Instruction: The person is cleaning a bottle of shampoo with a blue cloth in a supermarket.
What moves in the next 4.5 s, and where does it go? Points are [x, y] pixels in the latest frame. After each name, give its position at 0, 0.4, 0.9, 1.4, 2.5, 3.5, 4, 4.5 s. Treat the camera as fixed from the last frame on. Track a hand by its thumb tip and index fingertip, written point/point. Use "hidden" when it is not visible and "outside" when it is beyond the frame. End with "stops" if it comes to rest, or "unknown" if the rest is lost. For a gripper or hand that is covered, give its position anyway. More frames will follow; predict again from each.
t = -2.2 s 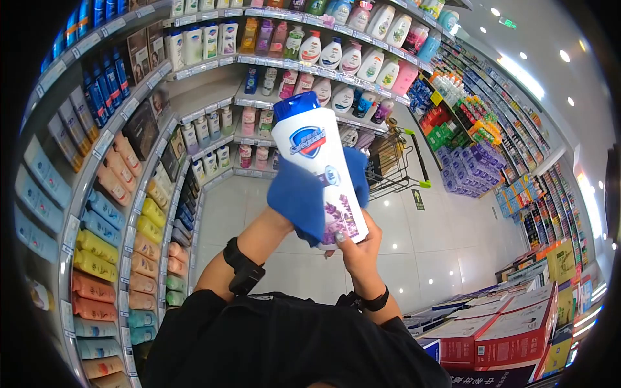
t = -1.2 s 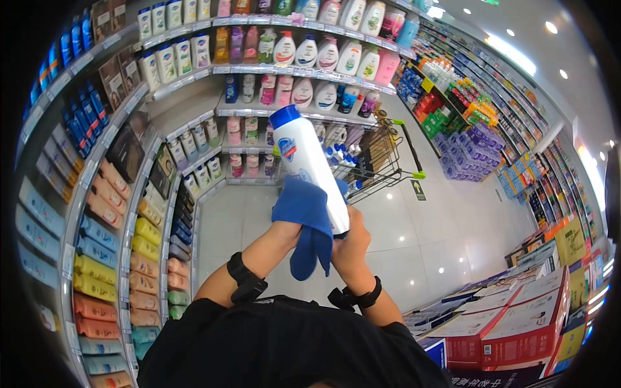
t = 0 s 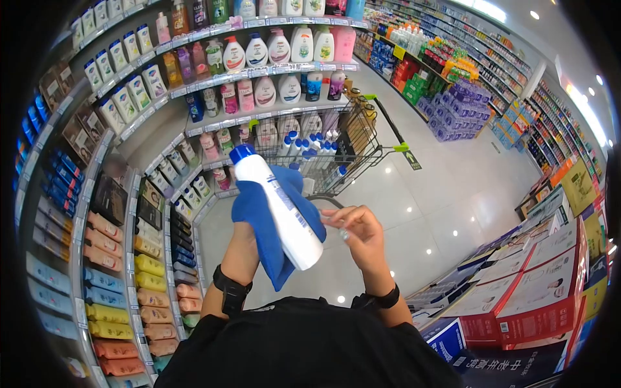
blue cleaning cloth: [262, 225] [257, 225] [213, 244] [206, 236] [269, 238] [305, 262] [349, 283] [316, 218]
white blue-capped bottle with lavender label: [277, 208] [267, 208] [221, 229] [214, 222] [263, 202] [339, 233] [373, 271] [349, 193]
left hand: [256, 183]/[290, 175] [268, 205]/[275, 176] [211, 216]/[243, 193] [207, 214]/[212, 194] [275, 213]/[278, 205] [329, 272]/[331, 236] [361, 281]/[368, 281] [321, 209]/[329, 214]
right hand: [340, 233]/[345, 225] [292, 267]/[300, 214] [328, 244]/[325, 220] [253, 268]/[257, 234] [282, 261]/[288, 227] [335, 262]/[330, 248] [397, 263]/[384, 252] [370, 191]/[366, 187]

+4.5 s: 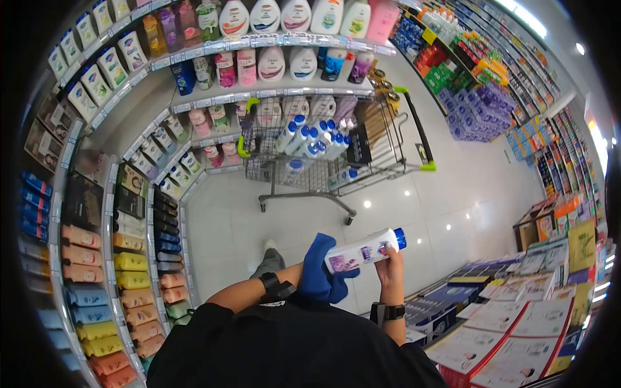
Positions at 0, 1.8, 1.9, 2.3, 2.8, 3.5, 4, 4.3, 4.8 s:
blue cleaning cloth: [318, 273] [289, 147] [293, 138] [285, 163] [288, 169] [295, 162] [284, 131] [293, 85] [253, 52]
white blue-capped bottle with lavender label: [365, 250] [300, 131] [300, 133] [294, 132] [294, 132] [294, 132] [294, 132] hidden hidden
white blue-capped bottle with lavender label: [296, 168] hidden hidden hidden hidden hidden [293, 145] [287, 93] [278, 56]
left hand: [326, 265]/[334, 267] [290, 142]/[292, 144] [296, 139]/[297, 138] [284, 160]/[285, 165] [286, 162]/[287, 170] [299, 157]/[301, 164] [287, 129]/[289, 128] [281, 96]/[289, 77] [273, 38]/[284, 30]
right hand: [389, 245]/[385, 235] [296, 147]/[296, 141] [296, 150]/[295, 141] [297, 160]/[296, 161] [297, 183]/[294, 180] [301, 167]/[298, 165] [299, 134]/[291, 135] [308, 87]/[293, 83] [302, 27]/[290, 26]

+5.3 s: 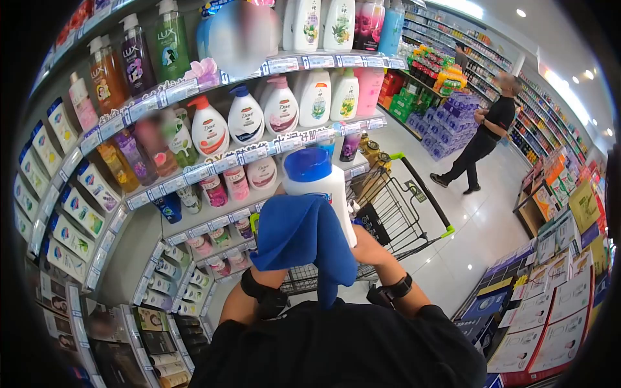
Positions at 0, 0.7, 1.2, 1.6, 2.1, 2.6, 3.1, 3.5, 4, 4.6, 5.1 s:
blue cleaning cloth: [303, 236] [321, 229] [309, 239] [320, 239] [324, 244] [326, 236] [337, 235] [337, 242] [328, 239] [321, 225] [330, 239]
white blue-capped bottle with lavender label: [320, 202] [337, 207] [348, 220] [350, 218] [356, 224] [361, 214] [368, 220] [375, 211] [366, 225] [362, 224] [376, 223]
left hand: [314, 211]/[303, 184] [336, 207]/[327, 182] [352, 210]/[352, 184] [349, 217]/[347, 193] [361, 233]/[361, 201] [339, 208]/[331, 187] [344, 212]/[337, 196] [362, 221]/[362, 197] [322, 212]/[325, 203] [330, 206]/[329, 203] [342, 209]/[349, 203]
right hand: [338, 249]/[330, 220] [333, 243]/[349, 214] [349, 249]/[363, 218] [354, 241]/[374, 215] [361, 242]/[380, 216] [377, 229]/[394, 208] [382, 234]/[396, 214] [369, 241]/[387, 212] [374, 271]/[349, 239] [367, 267]/[347, 237] [379, 266]/[356, 236]

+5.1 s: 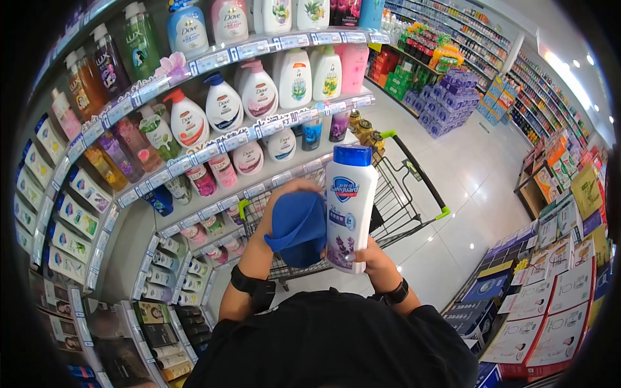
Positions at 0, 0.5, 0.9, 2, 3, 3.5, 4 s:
blue cleaning cloth: [298, 228] [303, 229] [310, 234] [334, 237] [308, 208] [300, 204] [324, 239]
white blue-capped bottle with lavender label: [348, 210] [349, 206] [370, 204] [386, 190] [306, 205] [306, 199] [324, 186]
left hand: [310, 196]/[319, 188] [314, 208]/[313, 207] [316, 213]/[318, 213] [319, 250]/[331, 234] [300, 192]/[301, 180] [284, 181]/[301, 175] [318, 208]/[321, 193]
right hand: [350, 258]/[328, 224] [356, 242]/[330, 223] [377, 246]/[346, 218] [379, 233]/[368, 200] [315, 248]/[327, 212] [336, 240]/[333, 212] [336, 228]/[354, 215]

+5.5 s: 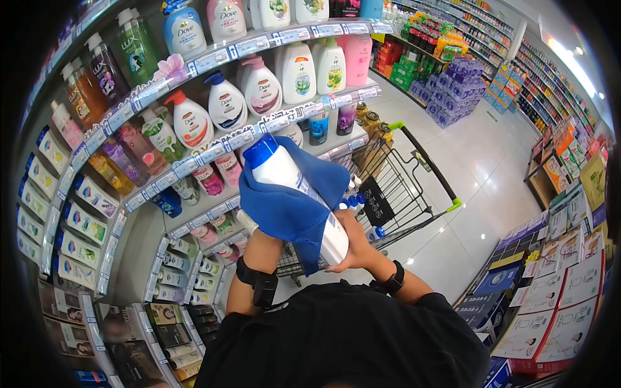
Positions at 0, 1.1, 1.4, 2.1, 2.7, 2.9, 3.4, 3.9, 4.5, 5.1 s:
blue cleaning cloth: [289, 211] [306, 205] [310, 206] [329, 221] [330, 228] [356, 234] [377, 246] [379, 259] [331, 237] [338, 228]
white blue-capped bottle with lavender label: [300, 199] [306, 186] [312, 190] [324, 180] [334, 196] [355, 189] [393, 220] [403, 240] [343, 215] [360, 218]
left hand: [286, 179]/[271, 164] [321, 174]/[319, 157] [325, 176]/[320, 160] [333, 180]/[329, 165] [341, 206]/[340, 191] [359, 213]/[359, 199] [391, 242]/[390, 237] [363, 249]/[368, 255] [322, 217]/[334, 215] [342, 223]/[350, 222]
right hand: [324, 269]/[328, 216] [332, 245]/[341, 205] [331, 245]/[343, 204] [357, 235]/[337, 218] [381, 219]/[340, 230] [380, 216]/[348, 222] [417, 222]/[415, 207] [418, 218]/[414, 213] [346, 205]/[354, 193] [360, 211]/[366, 200]

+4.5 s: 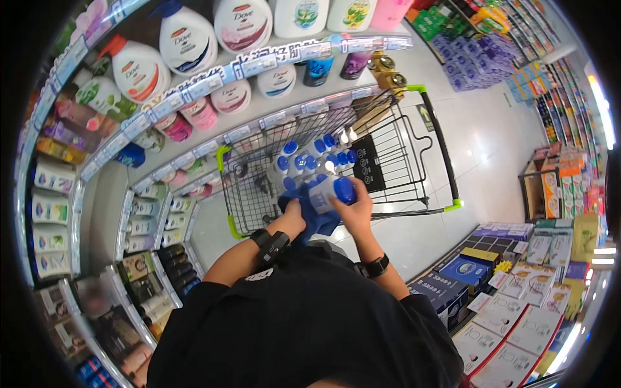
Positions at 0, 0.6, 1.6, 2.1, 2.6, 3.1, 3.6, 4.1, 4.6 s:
blue cleaning cloth: [310, 215] [319, 203] [345, 177] [349, 181] [346, 203] [337, 202] [339, 177] [246, 143] [281, 190]
white blue-capped bottle with lavender label: [328, 192] [347, 205] [354, 176] [352, 179] [348, 180] [348, 180] hidden hidden hidden
white blue-capped bottle with green label: [358, 201] [358, 201] [358, 201] [358, 201] [363, 200] [356, 194] [358, 171] [325, 206] [346, 276]
left hand: [302, 189]/[317, 188] [325, 198]/[335, 199] [350, 175]/[353, 178] [348, 180]/[347, 183] [343, 202]/[339, 208] [335, 204]/[335, 210] [315, 158]/[326, 164] [212, 137]/[229, 122] [231, 175]/[274, 152]
right hand: [334, 196]/[347, 180] [350, 204]/[361, 190] [353, 175]/[354, 165] [353, 176]/[355, 165] [357, 201]/[359, 187] [352, 196]/[359, 199] [363, 178]/[366, 171] [353, 193]/[357, 168] [375, 233]/[377, 198]

